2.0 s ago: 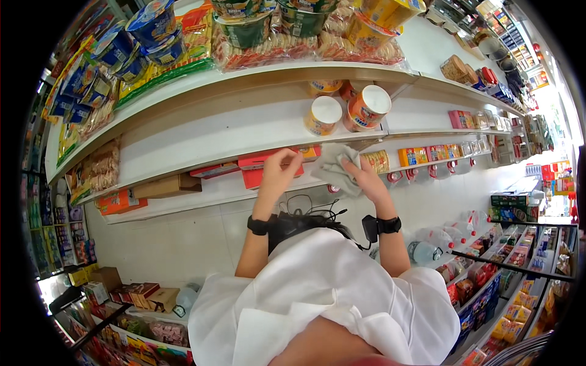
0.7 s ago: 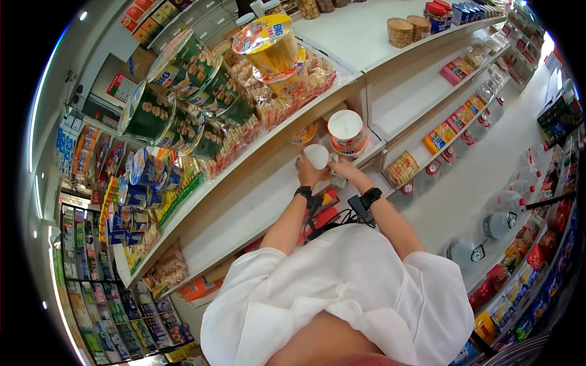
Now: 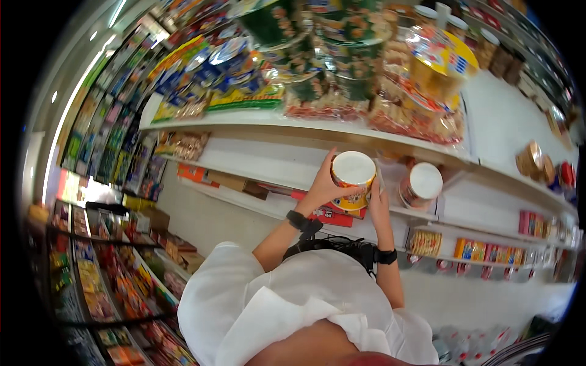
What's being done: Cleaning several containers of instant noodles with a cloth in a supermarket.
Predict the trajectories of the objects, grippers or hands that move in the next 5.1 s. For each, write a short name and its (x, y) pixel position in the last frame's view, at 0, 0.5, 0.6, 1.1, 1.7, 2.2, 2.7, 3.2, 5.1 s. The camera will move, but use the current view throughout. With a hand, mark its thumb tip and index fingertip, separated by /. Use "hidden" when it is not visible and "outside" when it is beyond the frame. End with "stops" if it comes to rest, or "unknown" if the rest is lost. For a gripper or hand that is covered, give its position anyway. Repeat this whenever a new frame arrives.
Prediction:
yellow instant noodle tub: (353, 180) (327, 188) (327, 183) (291, 182) (292, 209) (319, 237) (389, 276) (397, 297) (320, 234)
grey cleaning cloth: (379, 183) (364, 192) (359, 190) (325, 181) (330, 221) (362, 249) (422, 286) (438, 285) (370, 243)
left hand: (357, 190)/(335, 149) (318, 191)/(313, 149) (315, 187)/(305, 148) (287, 201)/(275, 159) (278, 224)/(285, 175) (306, 259)/(323, 201) (370, 299)/(384, 239) (378, 324)/(411, 272) (288, 259)/(315, 203)
right hand: (374, 178)/(367, 177) (355, 187)/(354, 176) (354, 183)/(352, 174) (319, 187)/(320, 181) (327, 210)/(329, 204) (359, 247)/(357, 230) (424, 289)/(417, 262) (441, 298)/(432, 273) (364, 238)/(362, 219)

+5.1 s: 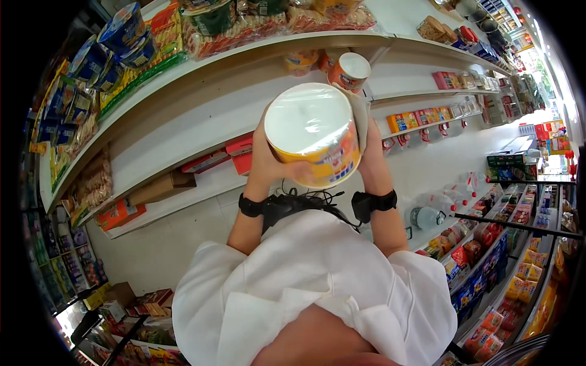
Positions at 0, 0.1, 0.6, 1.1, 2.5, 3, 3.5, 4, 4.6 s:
yellow instant noodle tub: (313, 135) (311, 127) (334, 130) (396, 109) (406, 15) (385, 12) stops
grey cleaning cloth: (361, 117) (366, 105) (374, 117) (407, 130) (422, 30) (406, 18) (405, 20) (342, 108) (315, 80)
left hand: (311, 171)/(291, 106) (316, 159)/(284, 101) (305, 139)/(307, 111) (394, 123)/(366, 81) (422, 35)/outside (400, 23)/(370, 8) (406, 47)/(403, 37) (302, 85)/(289, 83) (294, 70)/(284, 68)
right hand: (354, 114)/(338, 103) (363, 117)/(343, 106) (362, 131)/(341, 118) (414, 127)/(398, 112) (425, 24)/(417, 23) (404, 15)/(404, 13) (404, 26)/(406, 15) (342, 100)/(330, 106) (314, 75)/(311, 74)

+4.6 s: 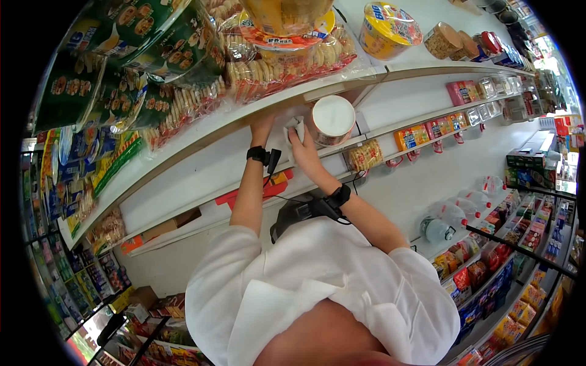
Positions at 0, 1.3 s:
grey cleaning cloth: (294, 134) (375, 292)
left hand: (279, 107)/(270, 103) (352, 288)/(339, 247)
right hand: (291, 129)/(291, 123) (373, 297)/(386, 281)

